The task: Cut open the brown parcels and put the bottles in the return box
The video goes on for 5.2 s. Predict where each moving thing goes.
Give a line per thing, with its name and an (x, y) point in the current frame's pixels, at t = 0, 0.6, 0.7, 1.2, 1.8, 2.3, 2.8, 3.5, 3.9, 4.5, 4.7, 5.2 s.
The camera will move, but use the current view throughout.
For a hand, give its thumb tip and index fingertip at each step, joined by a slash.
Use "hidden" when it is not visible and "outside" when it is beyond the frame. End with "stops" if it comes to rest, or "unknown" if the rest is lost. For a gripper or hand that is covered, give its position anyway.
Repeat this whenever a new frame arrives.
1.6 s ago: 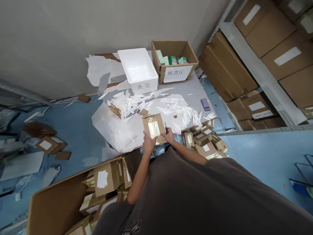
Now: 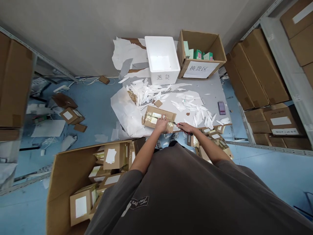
brown taped cardboard parcel: (159, 120) (159, 119) (159, 120) (159, 119) (158, 118) (158, 118) (159, 120) (159, 121) (161, 121) (155, 120) stops
red and black utility knife: (182, 128) (181, 130) (181, 131) (182, 134) (178, 127) (175, 123) (187, 124) (189, 117) (188, 120) stops
left hand: (168, 134)/(169, 121) (167, 134)/(169, 123) (167, 134)/(169, 123) (166, 133)/(169, 121) (165, 120)/(167, 112) (166, 118)/(166, 114) (165, 121)/(166, 115) (164, 122)/(165, 115) (159, 121)/(160, 110) (147, 125)/(147, 125) (140, 125)/(135, 117) (154, 128)/(154, 124)
right hand: (174, 126)/(179, 128) (173, 127)/(177, 129) (173, 127)/(177, 130) (173, 130)/(178, 133) (178, 127)/(177, 130) (175, 125)/(176, 123) (187, 118)/(186, 121) (188, 115)/(188, 115) (167, 128)/(169, 124) (158, 113)/(162, 105) (156, 127)/(159, 114) (158, 129)/(156, 115)

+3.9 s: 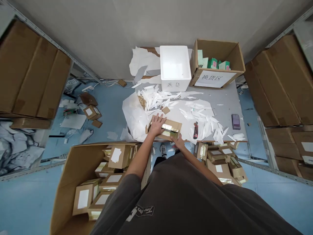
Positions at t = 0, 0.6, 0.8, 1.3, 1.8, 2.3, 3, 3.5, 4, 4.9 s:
brown taped cardboard parcel: (166, 129) (161, 127) (158, 126) (160, 126) (164, 127) (162, 127) (164, 127) (164, 126) (164, 127) (154, 124)
green and white product box: hidden (157, 134) (157, 134) (157, 134) (157, 134) (157, 134) (157, 136) (155, 134) (166, 132) (185, 127)
left hand: (164, 129)/(166, 118) (151, 131)/(152, 131) (145, 131)/(141, 122) (158, 135)/(159, 130) (161, 135)/(162, 132) (165, 142)/(161, 137) (171, 141)/(164, 135) (172, 141)/(165, 134) (166, 144)/(166, 142) (162, 139)/(165, 132)
right hand: (171, 137)/(175, 132) (164, 120)/(169, 113) (161, 134)/(165, 121) (162, 136)/(162, 123) (176, 132)/(182, 125) (176, 132)/(180, 128) (164, 127)/(160, 119) (165, 118)/(163, 111) unknown

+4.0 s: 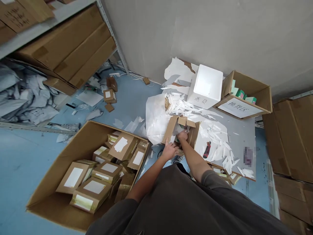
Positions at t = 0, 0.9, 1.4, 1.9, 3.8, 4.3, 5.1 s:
brown taped cardboard parcel: (181, 134) (175, 128) stops
green and white product box: (192, 139) (208, 141) (212, 152) (210, 142) (210, 145) (209, 146) (207, 144)
left hand: (179, 151)/(179, 149) (179, 145)/(183, 140) (198, 152)/(201, 142) unknown

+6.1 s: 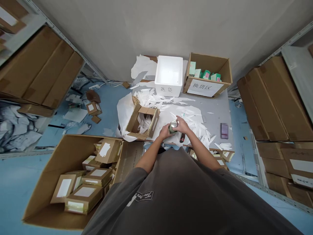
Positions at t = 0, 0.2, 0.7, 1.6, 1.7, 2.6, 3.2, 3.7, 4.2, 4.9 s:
mint green bottle: (173, 127) (176, 120) (182, 113) (193, 113) (192, 113) (189, 112) (189, 114) (188, 114) (181, 122) (173, 130)
left hand: (174, 135)/(172, 125) (175, 136)/(171, 121) (184, 124)/(176, 104) (193, 129)/(186, 106) (193, 128)/(184, 105) (192, 128)/(181, 105) (191, 129)/(180, 105) (175, 124)/(173, 114) (169, 133)/(169, 119) (170, 132)/(176, 128)
right hand: (173, 129)/(175, 123) (177, 118)/(181, 112) (186, 119)/(183, 101) (186, 119)/(197, 101) (186, 120)/(197, 102) (184, 121)/(194, 102) (186, 122)/(189, 104) (184, 120)/(189, 106) unknown

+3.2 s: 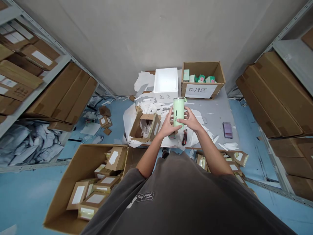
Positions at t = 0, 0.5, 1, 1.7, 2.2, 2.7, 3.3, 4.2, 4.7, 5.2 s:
green and white product box: (172, 135) (172, 135) (172, 131) (172, 133) (173, 133) (173, 133) (173, 133) (174, 134) (172, 131) (184, 104)
mint green bottle: (179, 113) (181, 114) (177, 123) (173, 132) (173, 132) (173, 132) hidden hidden hidden hidden
left hand: (183, 126)/(172, 106) (171, 125)/(170, 116) (169, 135)/(168, 123) (170, 135)/(175, 130) (173, 137)/(175, 131) (172, 129)/(168, 125) (173, 133)/(171, 128) (172, 139)/(171, 132) (174, 133)/(169, 127) (184, 104)/(180, 97)

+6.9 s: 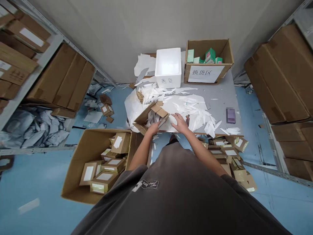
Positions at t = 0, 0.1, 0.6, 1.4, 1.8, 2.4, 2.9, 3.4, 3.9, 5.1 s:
brown taped cardboard parcel: (153, 118) (154, 119) (159, 120) (275, 143) (243, 172) hidden hidden hidden hidden hidden
brown parcel with torn white label: (120, 143) (120, 143) (120, 143) (120, 143) (120, 143) (120, 143) (120, 143) (122, 141) (124, 145) (101, 135)
right hand: (171, 124)/(170, 114) (170, 127)/(167, 118) (169, 127)/(166, 126) (254, 161)/(261, 153) (245, 176)/(267, 176) (173, 125)/(173, 112) (112, 142)/(102, 134) (121, 146)/(114, 142) (126, 144)/(116, 140) (113, 143)/(96, 130)

